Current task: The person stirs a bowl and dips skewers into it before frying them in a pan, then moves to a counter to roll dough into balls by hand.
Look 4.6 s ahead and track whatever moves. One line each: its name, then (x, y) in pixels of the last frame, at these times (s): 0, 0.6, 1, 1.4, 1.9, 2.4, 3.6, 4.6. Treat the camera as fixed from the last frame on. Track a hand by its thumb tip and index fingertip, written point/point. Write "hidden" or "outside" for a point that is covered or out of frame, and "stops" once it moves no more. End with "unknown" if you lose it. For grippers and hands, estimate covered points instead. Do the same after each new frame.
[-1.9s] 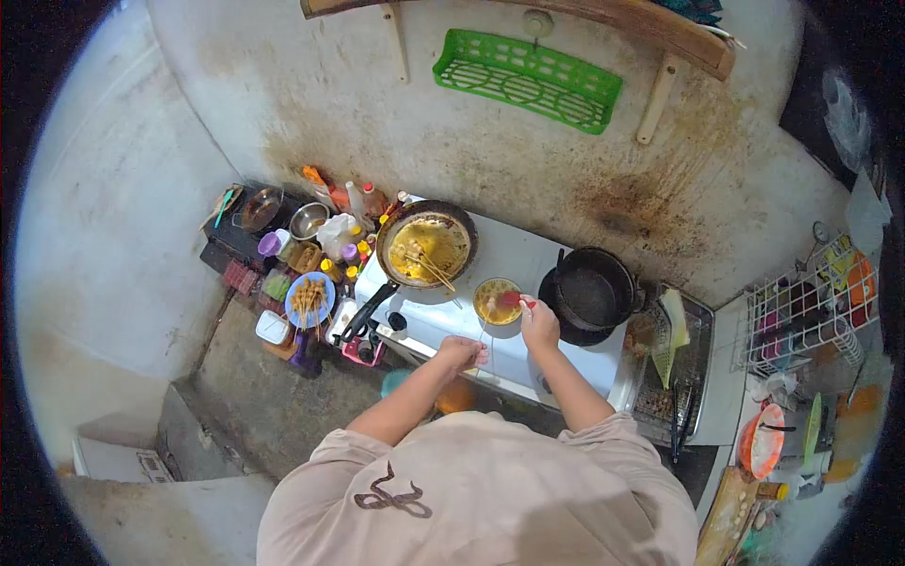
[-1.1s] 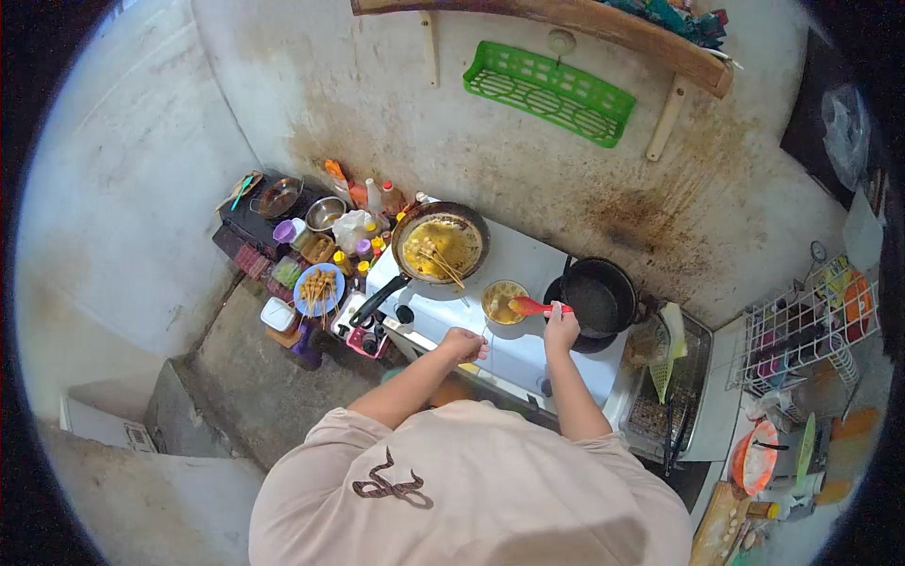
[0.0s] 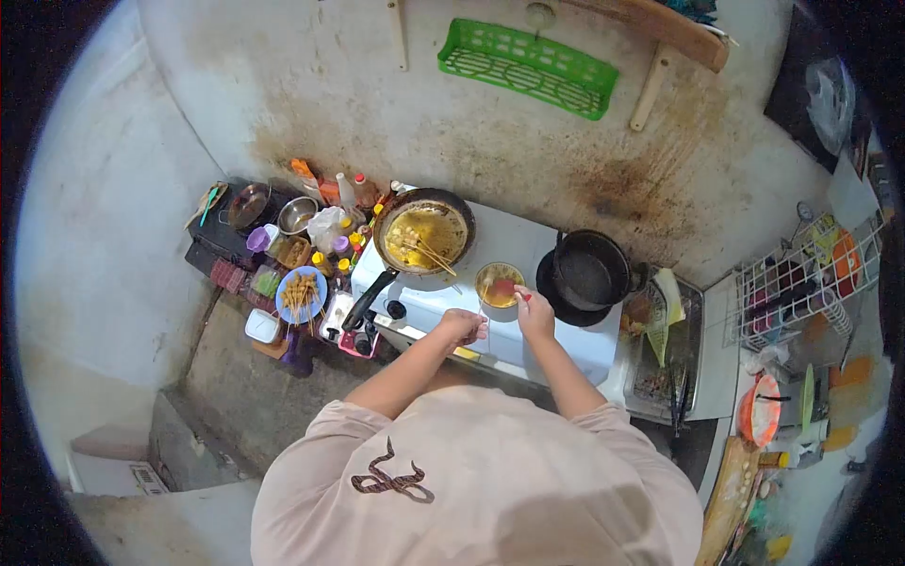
red plastic spoon: (512, 290) (516, 294) (530, 285) (489, 251) (428, 231) (426, 225) (514, 248) (521, 286)
left hand: (483, 318)/(485, 320) (481, 321)/(487, 324) (489, 323)/(492, 329) (438, 343)/(449, 353) (352, 418)/(363, 420) (344, 401)/(354, 403) (453, 351)/(463, 360) (486, 328)/(493, 332)
right hand: (519, 296)/(518, 290) (539, 291)/(530, 293) (562, 285)/(551, 287) (521, 244)/(515, 247) (443, 215)/(441, 222) (433, 212)/(437, 216) (546, 246)/(538, 249) (531, 290)/(529, 286)

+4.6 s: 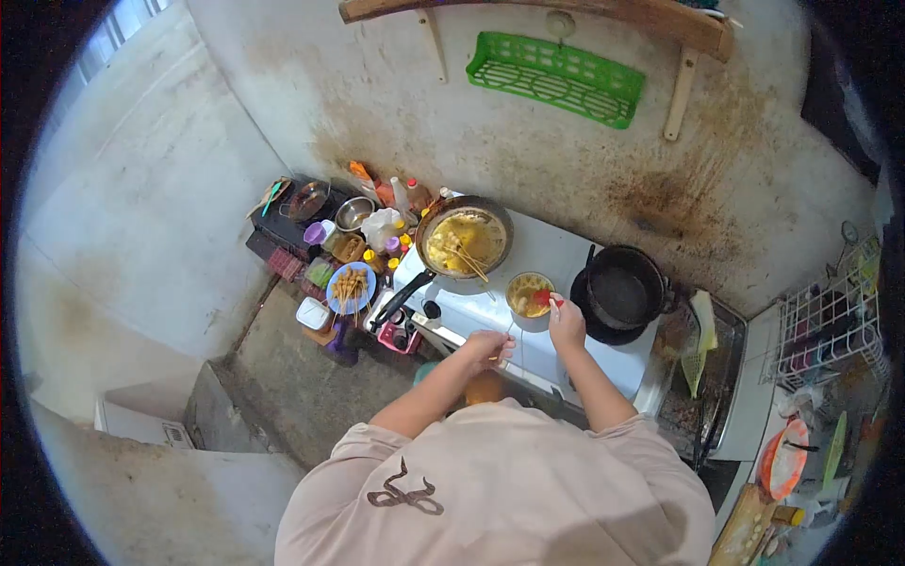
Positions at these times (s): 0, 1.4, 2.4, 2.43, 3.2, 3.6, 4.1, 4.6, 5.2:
red plastic spoon: (547, 297) (482, 240) (496, 230) (504, 236) (546, 306) (546, 306) hidden hidden hidden
left hand: (506, 335)/(512, 340) (433, 352)/(442, 360) (407, 363)/(418, 367) (410, 364)/(421, 368) (486, 390)/(482, 396) (615, 462)/(604, 465) (768, 494)/(763, 497) (841, 435)/(838, 436) (856, 426)/(859, 423)
right hand: (554, 302)/(554, 298) (500, 229)/(498, 234) (508, 226)/(510, 233) (514, 231)/(516, 238) (566, 337)/(574, 342) (723, 485)/(717, 487) outside (801, 499)/(808, 498) (815, 483)/(808, 485)

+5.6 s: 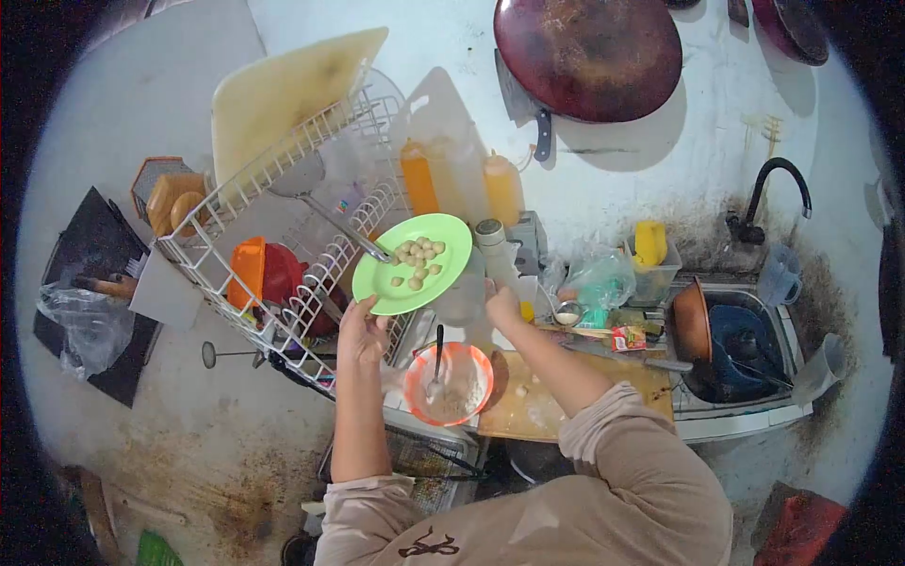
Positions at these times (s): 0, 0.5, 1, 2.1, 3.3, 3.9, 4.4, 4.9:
green plate with dough balls: (412, 263) (425, 278) (415, 262) (397, 248) (401, 255) (398, 251) stops
clear plastic pitcher: (460, 294) (634, 304) (764, 327) (760, 334) (764, 312) (668, 263) (446, 276) (436, 294)
long-handled mesh strainer: (322, 209) (320, 246) (345, 248) (350, 264) (354, 267) (361, 269) stops
left hand: (370, 296)/(373, 289) (387, 302)/(389, 296) (380, 285)/(384, 279) (368, 265)/(369, 264) (365, 270)/(371, 268) (363, 266)/(368, 265) (362, 264)/(366, 263) (359, 261)/(364, 257)
right hand: (486, 280)/(488, 284) (675, 311)/(673, 306) (800, 336)/(796, 337) (788, 344)/(790, 346) (794, 322)/(793, 329) (735, 266)/(726, 267) (515, 259)/(510, 260) (478, 278)/(486, 284)

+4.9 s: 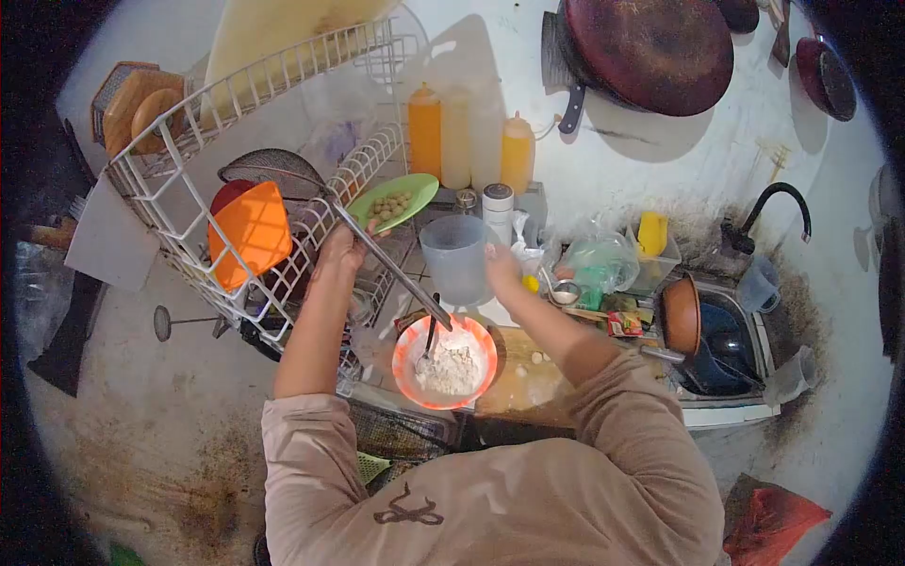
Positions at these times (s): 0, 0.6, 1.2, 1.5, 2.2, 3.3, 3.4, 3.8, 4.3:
green plate with dough balls: (390, 205) (389, 204) (424, 231) (420, 247) hidden (451, 240) (452, 240) (433, 251) (431, 250)
clear plastic pitcher: (457, 259) (447, 283) stops
long-handled mesh strainer: (351, 224) (349, 219) (343, 198) (332, 160) (263, 170) (270, 199) (268, 199) (249, 210) (249, 210)
left hand: (353, 212)/(357, 209) (354, 216)/(357, 211) (393, 246)/(397, 240) (404, 259)/(406, 252) (420, 261)/(421, 247) (419, 257)/(435, 250) (416, 257)/(433, 249) (407, 276)/(392, 267) (621, 385)/(627, 366)
right hand: (486, 245)/(491, 253) (459, 272)/(478, 258) (430, 263)/(433, 244) (390, 218)/(405, 208) (241, 199)/(240, 201) (235, 207)/(249, 216) (235, 209)/(247, 218) (456, 165)/(451, 155) (661, 337)/(661, 332)

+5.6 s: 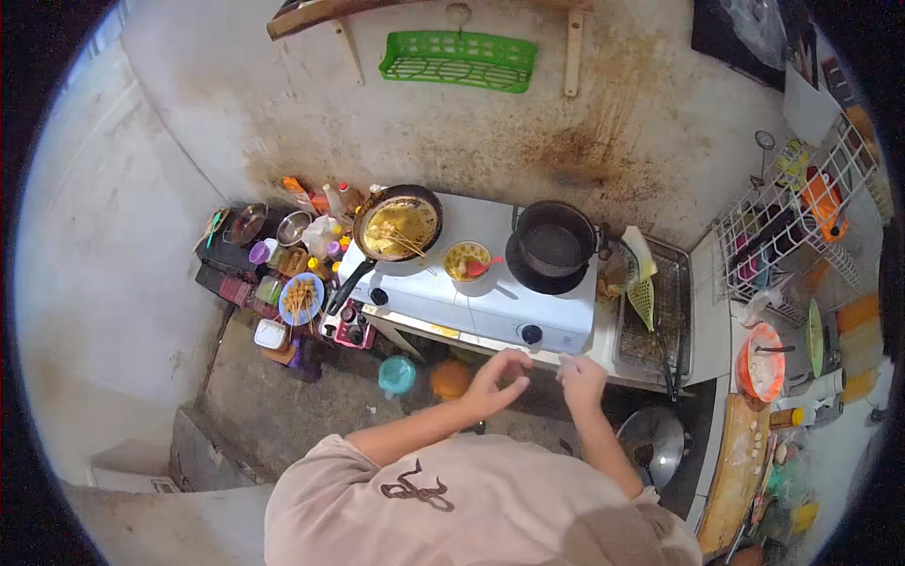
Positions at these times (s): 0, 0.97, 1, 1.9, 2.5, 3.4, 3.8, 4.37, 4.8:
black tongs: (669, 365) (667, 353) (665, 350) (399, 246) (393, 229) (394, 227) (389, 236) (393, 225) (392, 225)
left hand: (525, 382)/(527, 363) (546, 375)/(548, 379) (538, 377)/(540, 377) (334, 402)/(335, 400) (332, 447)/(333, 449) (343, 472)/(345, 474) (339, 462)/(339, 461) (342, 466)/(343, 466) (343, 474)/(344, 470)
right hand: (566, 362)/(562, 369) (664, 366)/(678, 366) (665, 365)/(678, 366) (421, 257)/(424, 247) (408, 243)/(415, 228) (407, 229)/(426, 227) (405, 236)/(405, 230) (406, 236)/(426, 228) (406, 235)/(423, 223)

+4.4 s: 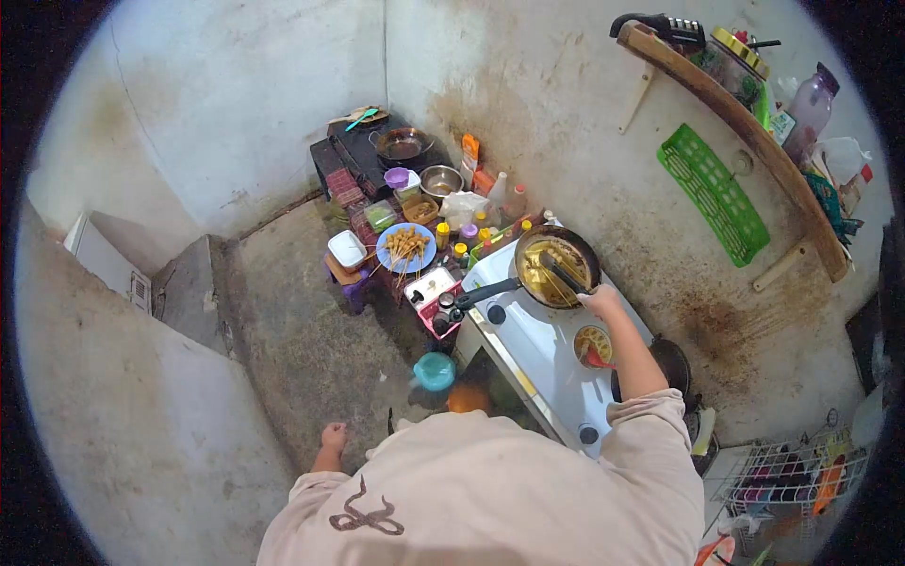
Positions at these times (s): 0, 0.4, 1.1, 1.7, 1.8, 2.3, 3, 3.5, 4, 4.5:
black tongs: (566, 275) (568, 276) (558, 276) (552, 277) (555, 280) (562, 282) (569, 284) (560, 291) (582, 269) (584, 272)
right hand: (577, 298)/(593, 303) (580, 300)/(597, 300) (573, 298)/(584, 293) (563, 298)/(581, 303) (567, 296)/(579, 308) (569, 306)/(587, 305) (583, 314)/(597, 310) (580, 307)/(589, 304) (597, 289)/(611, 295) (602, 290)/(614, 286)

